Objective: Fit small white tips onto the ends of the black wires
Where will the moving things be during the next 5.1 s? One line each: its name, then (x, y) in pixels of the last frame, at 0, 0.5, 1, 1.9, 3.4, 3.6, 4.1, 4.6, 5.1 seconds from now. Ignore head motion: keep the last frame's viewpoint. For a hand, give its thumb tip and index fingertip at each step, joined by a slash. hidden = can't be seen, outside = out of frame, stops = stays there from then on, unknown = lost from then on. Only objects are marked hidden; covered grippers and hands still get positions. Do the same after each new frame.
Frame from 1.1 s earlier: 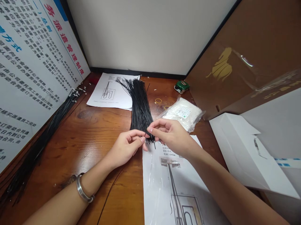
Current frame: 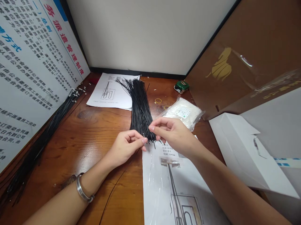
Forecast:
thin black wire: (117, 181) (111, 181) (109, 181) (103, 181) (100, 191) stops
small white tip: (149, 128) (144, 132) (144, 130) (142, 131) (145, 135) (146, 136) (146, 139) (145, 134) (145, 134)
left hand: (148, 139)/(144, 144) (145, 134)/(145, 141) (144, 132)/(143, 137) (144, 132)/(144, 137) (146, 136)/(148, 141) (147, 138)/(148, 144) (147, 141)/(147, 148) (146, 136)/(146, 141) (146, 136)/(145, 139)
right hand: (149, 127)/(150, 130) (145, 132)/(145, 136) (146, 131)/(143, 130) (144, 131)/(142, 132) (148, 134)/(148, 139) (149, 136)/(149, 141) (148, 139)/(148, 143) (147, 135)/(149, 138) (148, 134)/(149, 138)

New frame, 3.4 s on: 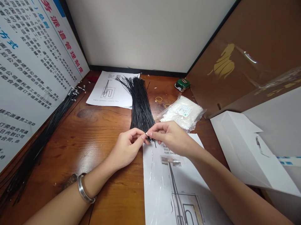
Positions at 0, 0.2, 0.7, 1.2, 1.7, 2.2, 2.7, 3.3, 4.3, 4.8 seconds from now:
thin black wire: (101, 190) (101, 190) (100, 191) (100, 190) (100, 190) (101, 188) (118, 180) (122, 127) (75, 124) (75, 124)
small white tip: (146, 134) (147, 135) (147, 138) (145, 133) (145, 133) (144, 134) (151, 125) hidden (92, 92) (92, 92)
left hand: (146, 135)/(148, 140) (148, 137)/(148, 143) (147, 140)/(148, 147) (146, 135)/(147, 139) (146, 135)/(146, 138) (146, 135)/(145, 139) (143, 132)/(146, 133) (115, 115)/(112, 104) (102, 104)/(111, 106) (135, 135)/(134, 137)
right hand: (148, 133)/(149, 138) (149, 135)/(150, 140) (149, 138)/(149, 142) (148, 134)/(149, 137) (148, 133)/(150, 137) (147, 134)/(148, 138) (155, 125)/(155, 128) (186, 145)/(191, 148) (175, 135)/(179, 136) (169, 136)/(170, 134)

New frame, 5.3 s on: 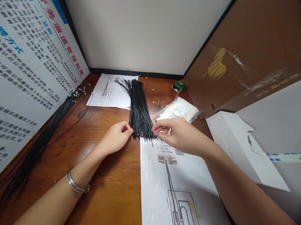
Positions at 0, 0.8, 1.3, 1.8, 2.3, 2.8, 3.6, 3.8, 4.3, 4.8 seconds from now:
thin black wire: (131, 116) (133, 126) (132, 150) (130, 152) (120, 174) (136, 176) (104, 177) (110, 177) (119, 175) (110, 175)
small white tip: hidden (140, 141) (137, 162) (140, 153) (144, 145) (143, 138) (142, 129) (142, 132) (137, 140) (138, 137)
left hand: (133, 130)/(131, 134) (136, 140)/(133, 147) (138, 130)/(135, 140) (140, 138)/(136, 156) (140, 138)/(134, 151) (139, 131)/(143, 136) (141, 138)/(141, 147) (141, 137)/(143, 146) (139, 131)/(142, 135) (138, 133)/(139, 137)
right hand: (159, 133)/(154, 135) (144, 142)/(137, 143) (143, 160)/(131, 160) (145, 145)/(138, 149) (148, 147)/(136, 143) (140, 150)/(137, 156) (147, 133)/(141, 130) (147, 133)/(141, 132) (142, 140)/(139, 146) (142, 138)/(138, 141)

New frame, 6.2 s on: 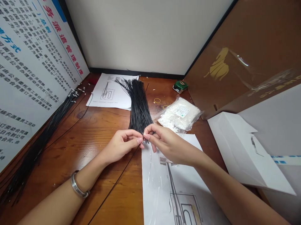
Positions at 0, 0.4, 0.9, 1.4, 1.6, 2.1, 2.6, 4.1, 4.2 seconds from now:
right hand: (145, 134)/(146, 141) (145, 131)/(146, 135) (146, 132)/(144, 134) (144, 135)/(141, 138) (144, 134)/(142, 135) (145, 131)/(144, 133) (145, 132)/(143, 135) (147, 136)/(148, 142) (148, 136)/(148, 142)

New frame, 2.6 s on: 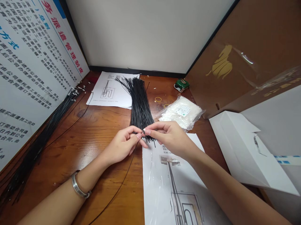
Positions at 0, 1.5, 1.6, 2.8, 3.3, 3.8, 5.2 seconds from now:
small white tip: (144, 130) (146, 135) (146, 135) (146, 137) (146, 138) stops
left hand: (143, 133)/(143, 137) (144, 137)/(146, 142) (144, 137)/(146, 143) (145, 138)/(147, 144) (144, 139)/(144, 145) stops
right hand: (146, 131)/(144, 134) (149, 136)/(149, 141) (149, 136)/(149, 141) (149, 137)/(149, 142) (147, 138)/(149, 143) stops

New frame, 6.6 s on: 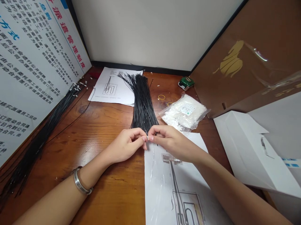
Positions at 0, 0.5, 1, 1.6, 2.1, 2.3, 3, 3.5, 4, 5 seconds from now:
thin black wire: hidden hidden hidden hidden hidden (111, 172) (129, 161) hidden hidden hidden
small white tip: (148, 137) (149, 136) (147, 135) (146, 137) (145, 130) (146, 129) (175, 106) hidden hidden hidden
left hand: (147, 137)/(148, 145) (147, 136)/(148, 142) (147, 135)/(145, 139) (147, 137)/(145, 141) (145, 129)/(144, 134) (145, 130)/(144, 133) (146, 135)/(152, 132) (80, 94)/(92, 89) (100, 104)/(109, 102) (140, 123)/(141, 128)
right hand: (148, 137)/(152, 144) (149, 135)/(152, 142) (150, 133)/(152, 141) (150, 136)/(151, 144) (149, 132)/(148, 135) (150, 131)/(146, 132) (179, 109)/(173, 111) (168, 117)/(165, 112) (161, 127)/(150, 124) (157, 127)/(153, 128)

